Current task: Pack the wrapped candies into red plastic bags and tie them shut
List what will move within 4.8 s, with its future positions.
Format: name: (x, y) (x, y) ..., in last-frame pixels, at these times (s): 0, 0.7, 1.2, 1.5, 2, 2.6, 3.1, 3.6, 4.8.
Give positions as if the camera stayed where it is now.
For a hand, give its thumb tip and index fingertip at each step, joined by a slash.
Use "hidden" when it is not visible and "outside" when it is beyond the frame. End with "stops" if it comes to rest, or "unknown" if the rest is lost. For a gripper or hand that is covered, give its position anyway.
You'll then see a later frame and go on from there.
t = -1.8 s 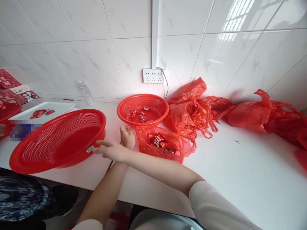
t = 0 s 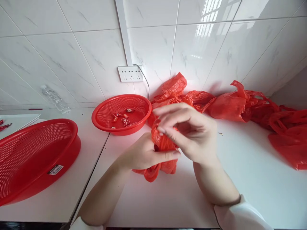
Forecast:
red plastic bag: (159, 157) (142, 152) (145, 149) (150, 148) (149, 149) (156, 157) (161, 162) (256, 135) (254, 132)
left hand: (181, 151)/(179, 147) (148, 117)/(153, 126) (150, 138)/(155, 141) (140, 125)/(147, 127) (136, 127)/(140, 125) (137, 172)/(141, 138) (156, 155)/(155, 159) (137, 142)/(140, 139) (128, 138)/(125, 126)
right hand: (165, 130)/(159, 131) (155, 127)/(160, 123) (157, 128)/(150, 122) (152, 125)/(143, 112) (160, 125)/(159, 123) (175, 142)/(175, 127) (159, 153)/(159, 155) (261, 125)/(264, 123) unknown

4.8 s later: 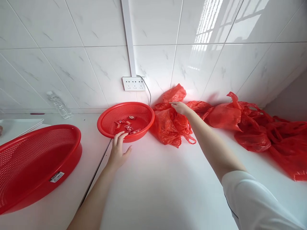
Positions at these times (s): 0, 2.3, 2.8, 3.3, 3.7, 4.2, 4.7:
red plastic colander basket: (126, 121) (126, 121) (128, 122) (134, 112) (151, 113) (148, 120) (182, 75)
red plastic bag: hidden (151, 163) (136, 160) (144, 162) (151, 165) (150, 163) (146, 169)
bunch of wrapped candies: (126, 125) (126, 125) (127, 127) (133, 119) (154, 134) (154, 141) (154, 153)
left hand: (131, 145)/(129, 133) (137, 156)/(139, 149) (119, 149)/(115, 154) unknown

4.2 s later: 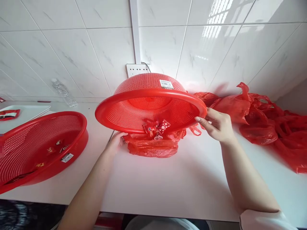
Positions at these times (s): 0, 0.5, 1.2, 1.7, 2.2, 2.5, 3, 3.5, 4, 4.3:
red plastic colander basket: (42, 148) (42, 148) (97, 124) (125, 111) (126, 108) stops
red plastic colander basket: (151, 105) (190, 56) (122, 105) (14, 174) (29, 151) (52, 138) stops
red plastic bag: (153, 146) (148, 149) (148, 149) (148, 149) (148, 149) (148, 149) (153, 144) (171, 131) (171, 146) (163, 146)
bunch of wrapped candies: (156, 128) (156, 140) (156, 140) (156, 140) (156, 140) (156, 140) (156, 140) hidden hidden hidden
bunch of wrapped candies: (56, 148) (56, 148) (98, 128) (124, 116) (129, 111) stops
left hand: (129, 133)/(129, 130) (105, 125)/(97, 122) unknown
right hand: (197, 120)/(198, 121) (218, 102)/(218, 101) (178, 116)/(175, 116) (67, 156)/(70, 162) (67, 156)/(77, 152) (87, 172)/(84, 169) (181, 122)/(179, 117) (195, 107)/(195, 102) (173, 122)/(175, 120) (175, 137)/(176, 138)

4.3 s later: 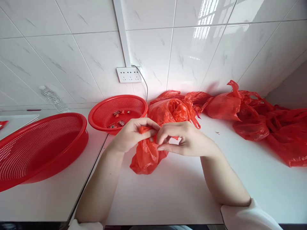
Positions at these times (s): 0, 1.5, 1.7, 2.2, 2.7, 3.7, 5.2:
red plastic bag: (148, 154) (163, 145) (160, 148) (205, 135) (293, 109) stops
red plastic bag: hidden hidden hidden (201, 100) (201, 100) hidden (164, 140)
left hand: (156, 132)/(158, 132) (134, 136)/(130, 136) (137, 127)/(134, 128) (131, 128)/(126, 127) (132, 129)/(127, 129) (131, 132)/(128, 131) (147, 147)/(144, 148)
right hand: (162, 143)/(163, 144) (176, 136)/(174, 130) (157, 149)/(157, 141) unknown

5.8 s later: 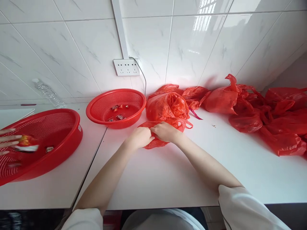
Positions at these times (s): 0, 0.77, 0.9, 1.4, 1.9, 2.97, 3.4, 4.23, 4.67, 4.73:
red plastic colander basket: (117, 108) (117, 108) (117, 108) (121, 111) hidden (151, 89) (145, 97) (94, 83) (11, 161) outside
red plastic colander basket: (39, 144) (39, 144) (39, 144) (39, 144) (39, 144) (39, 144) (39, 144) (105, 115) (118, 109) (120, 108)
red plastic bag: (157, 135) (146, 142) (140, 144) (144, 154) (144, 154) (143, 139) (141, 139) (138, 140) stops
bunch of wrapped candies: (118, 112) (118, 112) (118, 112) (123, 111) hidden (158, 114) (152, 124) (145, 141) stops
left hand: (153, 136)/(148, 140) (140, 138)/(139, 134) (133, 122)/(133, 117) (124, 126)/(121, 130) (128, 125)/(141, 121) (127, 129)/(123, 123) (119, 130)/(115, 125) unknown
right hand: (154, 134)/(155, 136) (161, 144)/(162, 142) (158, 144)/(155, 139) (157, 116)/(154, 117) unknown

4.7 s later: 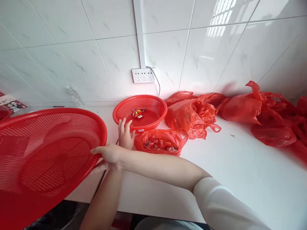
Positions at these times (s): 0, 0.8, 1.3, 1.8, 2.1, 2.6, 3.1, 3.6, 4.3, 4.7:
red plastic colander basket: (50, 163) (73, 140) stops
red plastic bag: (160, 142) (160, 142) (163, 135) (167, 138) (164, 137) (165, 143) (170, 140) (175, 140) (201, 151) outside
left hand: (134, 130)/(132, 120) (132, 132)/(134, 128) (124, 117)/(125, 119) (174, 129)/(173, 117) (167, 113)/(165, 125) (166, 116)/(168, 123) (164, 119)/(173, 108) (148, 132)/(145, 141) (157, 137)/(156, 145) (159, 142)/(155, 148)
right hand: (88, 151)/(84, 150) (124, 150)/(120, 147) (194, 113)/(194, 113) (178, 121)/(174, 118) (172, 120)/(169, 113) (175, 131)/(176, 132) (171, 117)/(165, 115) (206, 129)/(205, 133) (199, 138)/(200, 141) outside

